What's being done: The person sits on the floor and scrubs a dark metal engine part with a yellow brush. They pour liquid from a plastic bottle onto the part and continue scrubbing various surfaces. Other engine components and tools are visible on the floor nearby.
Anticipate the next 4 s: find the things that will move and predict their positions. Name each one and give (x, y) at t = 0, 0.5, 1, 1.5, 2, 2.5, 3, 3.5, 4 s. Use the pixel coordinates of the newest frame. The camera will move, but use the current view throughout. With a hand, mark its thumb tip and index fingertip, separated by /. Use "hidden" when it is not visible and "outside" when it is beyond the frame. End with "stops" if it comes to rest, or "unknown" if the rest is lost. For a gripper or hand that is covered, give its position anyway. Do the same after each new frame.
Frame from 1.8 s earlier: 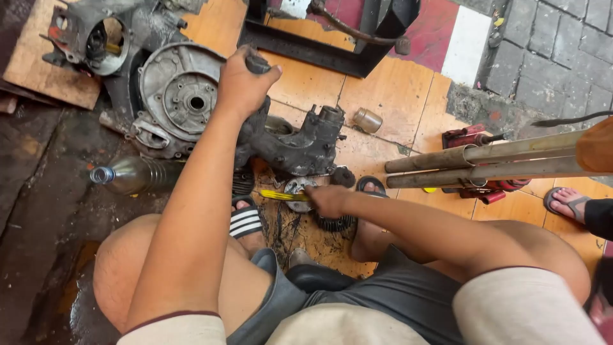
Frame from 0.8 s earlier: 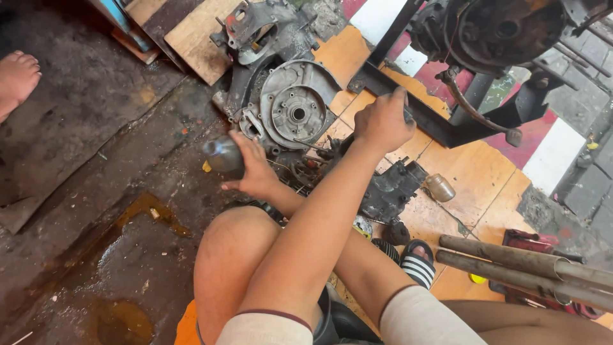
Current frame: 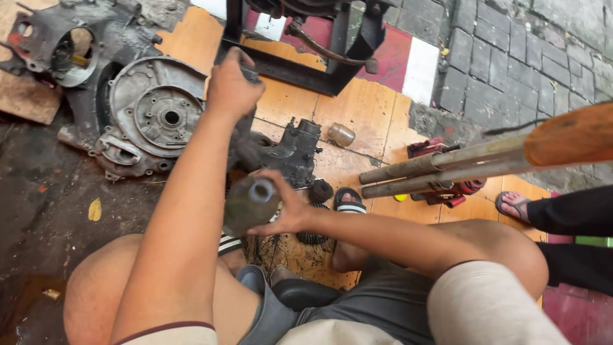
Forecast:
clear plastic bottle: (251, 203) (351, 154) (353, 172) (360, 181) (362, 182) (360, 181) (355, 178) (353, 134) (353, 118)
left hand: (258, 87)/(252, 68) (256, 81)/(248, 66) (258, 78)/(248, 66) (257, 68)/(237, 58) (259, 67)/(240, 60) (255, 69)/(239, 62) (258, 69)/(240, 61) stops
right hand: (254, 233)/(255, 176) (339, 169)/(329, 121) (327, 176)/(320, 140) (332, 182)/(328, 152) (330, 185)/(330, 158) (325, 183)/(327, 153) (324, 175)/(324, 143) (343, 136)/(354, 98) (352, 123)/(369, 95)

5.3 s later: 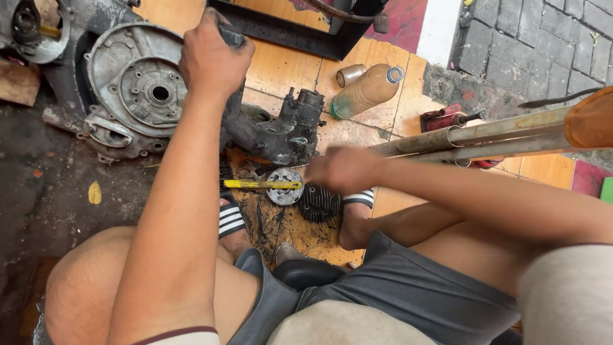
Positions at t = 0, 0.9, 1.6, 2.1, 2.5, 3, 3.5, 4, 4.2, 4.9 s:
yellow brush: (262, 184) (297, 188) (301, 127) (304, 129) (300, 132) (300, 121) (309, 117) (299, 125) (304, 121) (298, 124)
dark metal engine casing: (257, 133) (255, 132) (254, 123) stops
left hand: (246, 40)/(228, 35) (246, 39)/(228, 29) (236, 34)/(207, 30) (238, 35)/(212, 27) (238, 35)/(213, 27) (237, 34)/(212, 30) (238, 34)/(212, 28) (236, 30)/(211, 24) (238, 33)/(208, 29) (232, 40)/(212, 31)
right hand: (328, 182)/(310, 182) (312, 203)/(307, 187) (296, 150)/(300, 135) (298, 152)/(301, 142) (293, 156)/(296, 144) (291, 146)/(294, 134) (303, 142)/(305, 128) (291, 147)/(294, 135) (293, 142)/(298, 133) (289, 149)/(293, 138)

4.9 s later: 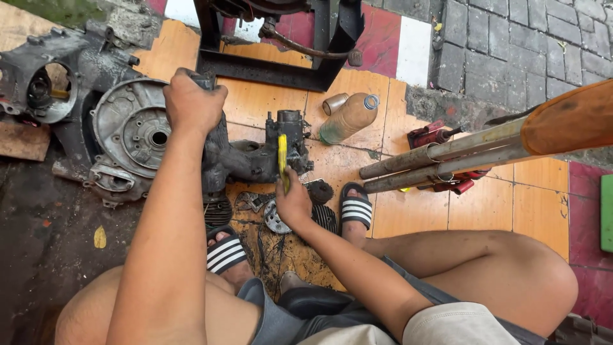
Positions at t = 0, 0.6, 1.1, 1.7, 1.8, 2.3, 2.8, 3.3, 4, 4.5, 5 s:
yellow brush: (283, 158) (292, 154) (291, 153) (297, 144) (289, 149) (298, 140) (288, 147) (283, 154) (285, 138) (277, 133) (278, 142)
right hand: (276, 181)/(280, 170) (288, 177)/(289, 167) (280, 173)/(283, 165) (289, 161)/(291, 157) (283, 171)/(284, 165) (291, 157)/(295, 150) (279, 171)/(282, 163) (275, 178)/(277, 170) (304, 157)/(294, 147) (299, 153)/(291, 142) (297, 166)/(290, 153)

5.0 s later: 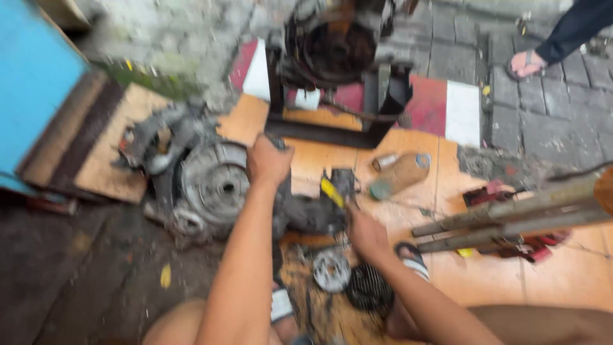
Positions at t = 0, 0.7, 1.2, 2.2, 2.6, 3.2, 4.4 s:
yellow brush: (335, 196) (330, 205) (328, 211) (333, 218) (330, 216) (326, 216) (331, 222)
right hand: (353, 219)/(346, 206) (329, 228)/(328, 219) (337, 220)/(332, 210) (340, 221)/(343, 225) (337, 221)/(341, 226) (336, 223)/(341, 229) (340, 228)/(343, 231)

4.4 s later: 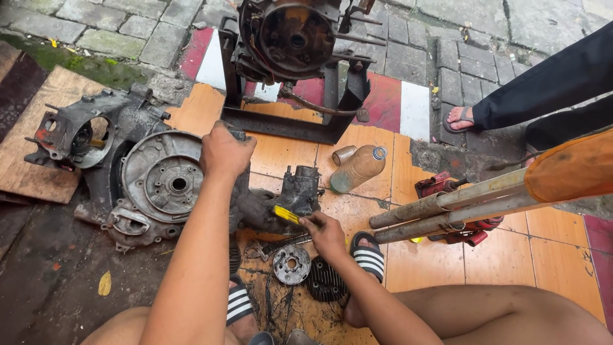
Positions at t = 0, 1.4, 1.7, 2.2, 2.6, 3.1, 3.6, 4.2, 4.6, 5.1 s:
yellow brush: (290, 217) (302, 211) (315, 205) (306, 223) (305, 219) (307, 213) (303, 218) (303, 219) (310, 210) (299, 217)
right hand: (298, 223)/(303, 225) (309, 219)/(311, 221) (314, 222)/(314, 212) (303, 238)/(310, 224) (296, 233)/(299, 225) (304, 233)/(306, 222) (309, 253)/(305, 221) (310, 253)/(306, 223) (308, 240)/(311, 220) (298, 238)/(298, 223)

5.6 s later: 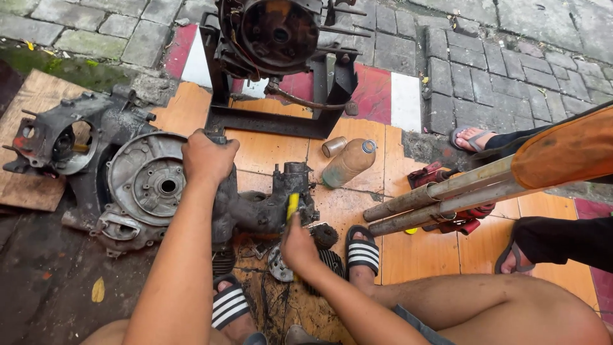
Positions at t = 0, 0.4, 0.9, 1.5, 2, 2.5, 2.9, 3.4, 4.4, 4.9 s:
yellow brush: (292, 210) (287, 210) (301, 195) (299, 201) (293, 210) (298, 204) (297, 206) (302, 217) (310, 208) (306, 220)
right hand: (283, 235)/(289, 219) (282, 240)/(288, 219) (295, 231)/(302, 205) (294, 228)/(300, 207) (288, 238)/(296, 218) (290, 234)/(299, 214) (293, 237)/(300, 214) (296, 238)/(302, 213) (315, 227)/(316, 218) (317, 242)/(313, 230)

